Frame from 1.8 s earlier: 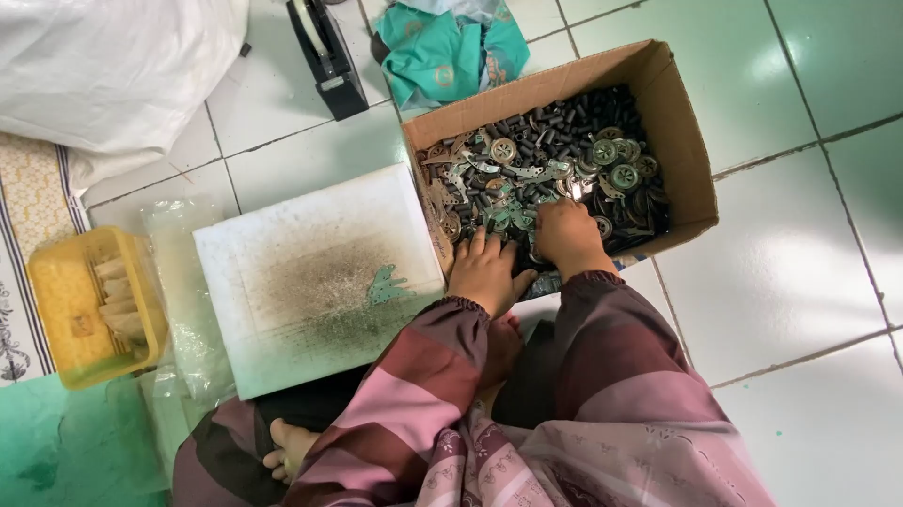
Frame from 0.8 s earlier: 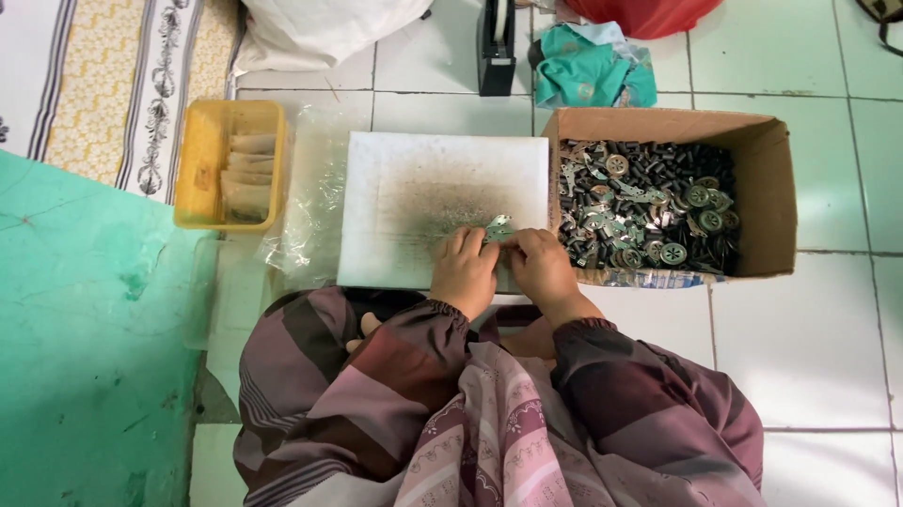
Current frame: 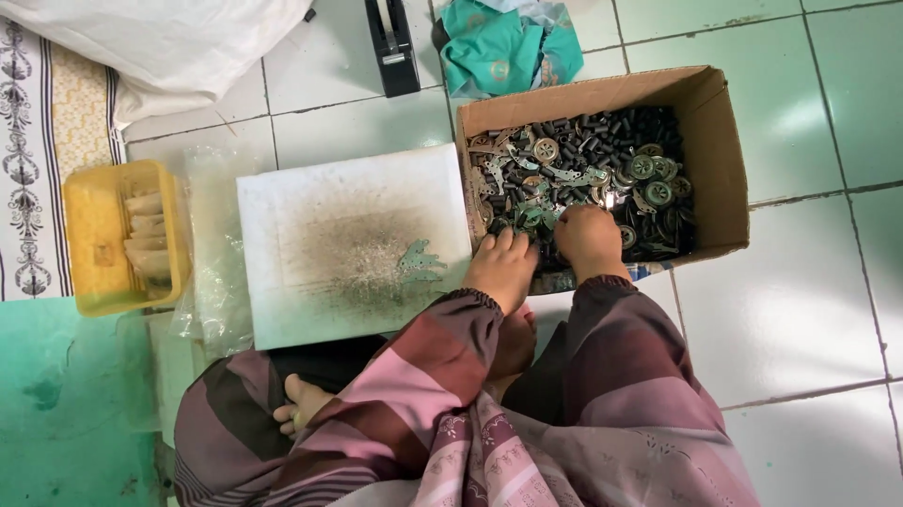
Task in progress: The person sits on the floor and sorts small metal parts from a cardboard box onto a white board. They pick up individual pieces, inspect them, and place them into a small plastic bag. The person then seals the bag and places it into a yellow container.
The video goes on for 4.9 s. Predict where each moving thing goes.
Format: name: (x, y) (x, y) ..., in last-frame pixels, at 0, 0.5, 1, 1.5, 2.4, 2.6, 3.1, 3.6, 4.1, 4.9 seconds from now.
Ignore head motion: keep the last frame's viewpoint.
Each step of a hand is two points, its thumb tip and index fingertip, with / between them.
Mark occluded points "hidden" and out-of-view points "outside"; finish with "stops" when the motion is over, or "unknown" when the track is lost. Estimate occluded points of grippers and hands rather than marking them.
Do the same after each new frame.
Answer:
flat metal piece: hidden hidden (514, 235) (432, 260) hidden hidden hidden hidden hidden hidden
flat metal piece: hidden hidden hidden hidden hidden hidden (528, 213) (398, 262) (424, 256) hidden
left hand: (527, 264)/(527, 259) (527, 273)/(518, 269) (442, 288)/(448, 269) (424, 287)/(422, 259) (518, 240)/(524, 220) (521, 252)/(525, 235) (499, 280)/(502, 266) (385, 291)/(387, 272) (420, 288)/(421, 263) (498, 201)/(481, 201)
right hand: (562, 223)/(563, 223) (557, 228)/(563, 227) (506, 242)/(510, 234) (448, 262)/(450, 255) (567, 191)/(571, 179) (570, 194)/(568, 187) (541, 221)/(535, 210) (421, 260)/(408, 253) (447, 259)/(435, 250) (503, 182)/(509, 164)

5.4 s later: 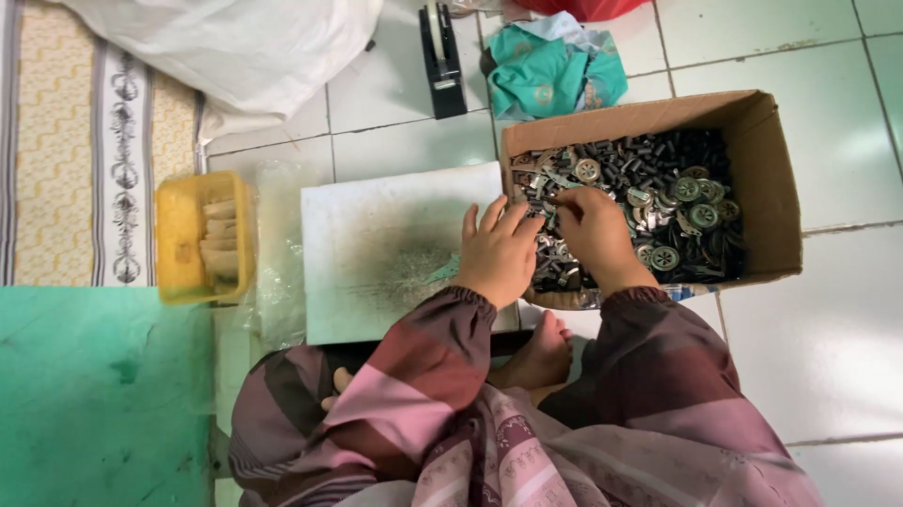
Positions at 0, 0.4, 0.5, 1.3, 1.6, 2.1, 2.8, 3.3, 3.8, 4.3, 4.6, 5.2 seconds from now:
flat metal piece: (552, 203) (478, 263) (464, 275) hidden hidden hidden hidden hidden hidden hidden hidden hidden
flat metal piece: hidden hidden hidden hidden hidden hidden (506, 280) (450, 296) hidden hidden hidden hidden
left hand: (531, 243)/(537, 221) (418, 308)/(425, 284) (424, 310)/(433, 287) (553, 302)/(557, 279) (599, 318)/(591, 289) (588, 321)/(585, 280) (492, 290)/(496, 270) (444, 324)/(443, 306) (541, 286)/(540, 273) (592, 316)/(562, 284) (588, 315)/(574, 270) (573, 303)/(561, 286)
right hand: (563, 212)/(560, 196) (499, 279)/(493, 261) (483, 285)/(476, 268) (592, 255)/(592, 242) (644, 259)/(639, 249) (615, 240)/(618, 233) (523, 282)/(518, 277) (464, 303)/(470, 308) (570, 249)/(565, 237) (582, 258)/(573, 258) (605, 232)/(598, 219) (583, 246)/(579, 244)

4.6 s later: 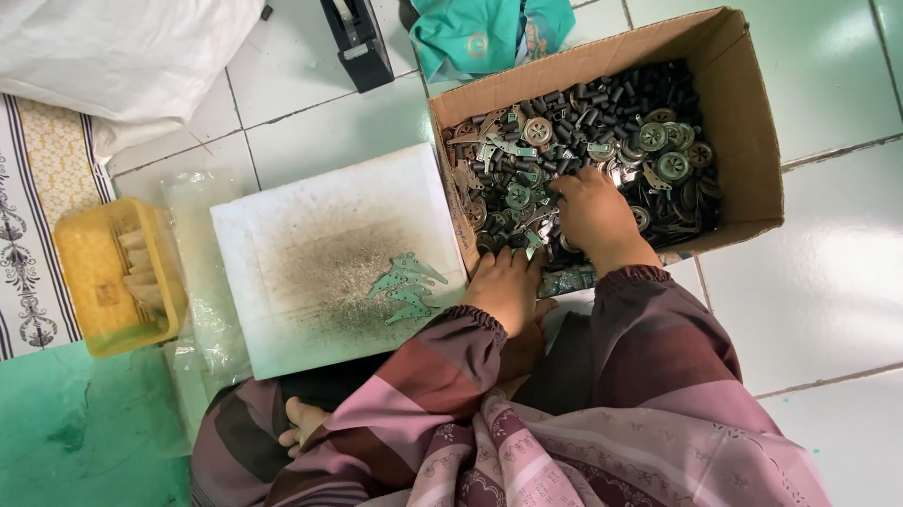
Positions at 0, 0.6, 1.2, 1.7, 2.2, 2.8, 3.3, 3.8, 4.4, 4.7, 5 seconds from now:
flat metal piece: hidden hidden (524, 247) (389, 306) (388, 312) hidden hidden hidden hidden hidden hidden
left hand: (557, 301)/(538, 250) (541, 288)/(527, 269) (507, 289)/(513, 277) (368, 350)/(374, 320) (380, 355)/(383, 332) (493, 227)/(494, 215) (510, 244)/(498, 248) (517, 287)/(519, 275) (398, 310)/(397, 302) (372, 306)/(373, 297) (370, 309)/(373, 300)
right hand: (567, 203)/(559, 188) (547, 221)/(543, 217) (542, 217)/(538, 201) (415, 298)/(412, 296) (410, 320)/(409, 315) (517, 164)/(514, 149) (518, 179)/(517, 175) (563, 220)/(555, 210) (423, 315)/(408, 300) (419, 307)/(417, 296) (409, 301)/(402, 293)

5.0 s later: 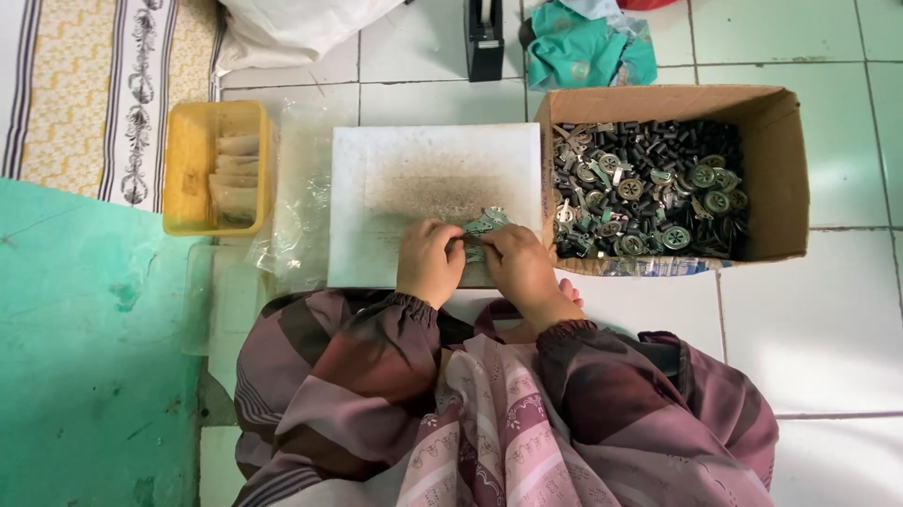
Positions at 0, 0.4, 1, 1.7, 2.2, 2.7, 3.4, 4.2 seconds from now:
left hand: (457, 238)/(457, 235) (559, 253)/(554, 253) (577, 270)/(568, 258) (575, 274)/(576, 249) (470, 236)/(473, 220) (453, 243)/(461, 217) (572, 277)/(560, 257) (560, 284)/(554, 263)
right hand: (485, 245)/(481, 237) (564, 227)/(562, 214) (582, 201)/(583, 200) (589, 221)/(592, 218) (596, 208)/(598, 200) (490, 223)/(477, 208) (574, 208)/(574, 202) (577, 216)/(578, 211)

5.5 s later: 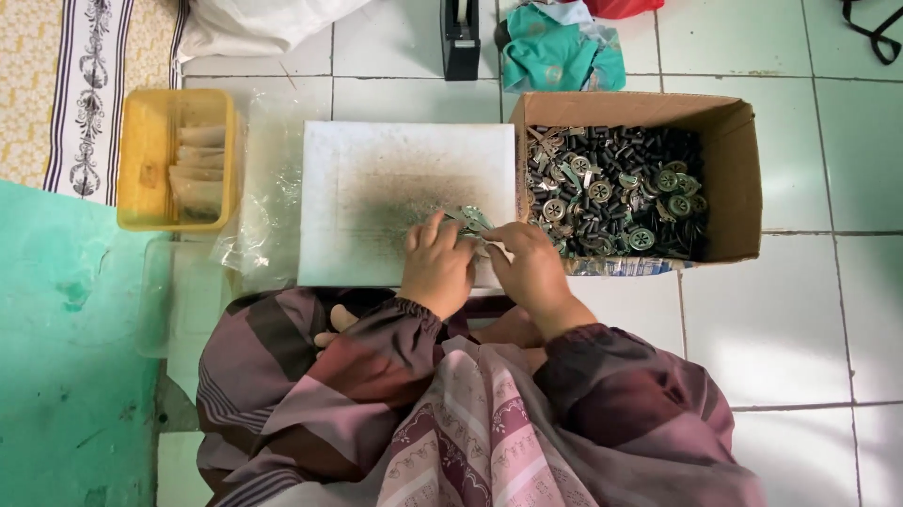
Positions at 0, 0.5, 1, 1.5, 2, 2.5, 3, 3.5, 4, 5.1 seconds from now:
flat metal piece: hidden hidden hidden hidden hidden (571, 209) (461, 206) (446, 209) hidden hidden
left hand: (469, 257)/(473, 249) (549, 277)/(548, 265) (547, 276)/(548, 262) (549, 272)/(552, 254) (547, 270)/(553, 255) (556, 262)/(560, 245) (428, 216)/(435, 201) (428, 223)/(435, 212) (427, 245)/(437, 234) (169, 266)/(177, 254)
right hand: (489, 247)/(485, 232) (567, 235)/(566, 215) (550, 239)/(552, 215) (578, 204)/(575, 197) (559, 220)/(560, 212) (576, 211)/(572, 201) (490, 211)/(482, 205) (462, 213)/(457, 210) (523, 251)/(516, 243) (267, 286)/(274, 267)

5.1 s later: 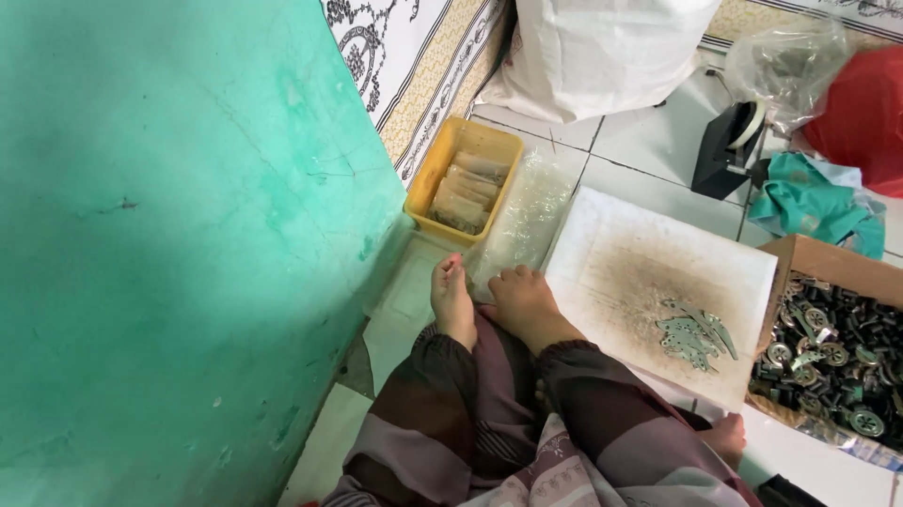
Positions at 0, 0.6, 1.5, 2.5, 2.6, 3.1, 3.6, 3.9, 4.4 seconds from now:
small clear plastic bag: hidden hidden (714, 446) outside outside (767, 461) (669, 422) (688, 414) (694, 412)
left hand: (458, 265)/(459, 256) (482, 259)/(473, 250) (674, 448)/(693, 437) (818, 491)/(868, 487) (839, 496)/(880, 490) (740, 425)/(743, 424) (639, 392)/(671, 391) (649, 387)/(684, 387) (658, 391)/(693, 388)
right hand: (490, 307)/(499, 294) (481, 304)/(487, 302) (767, 432)/(779, 378) outside outside outside/(841, 478) (675, 445)/(673, 406) (723, 367)/(728, 357) (728, 360)/(733, 356)

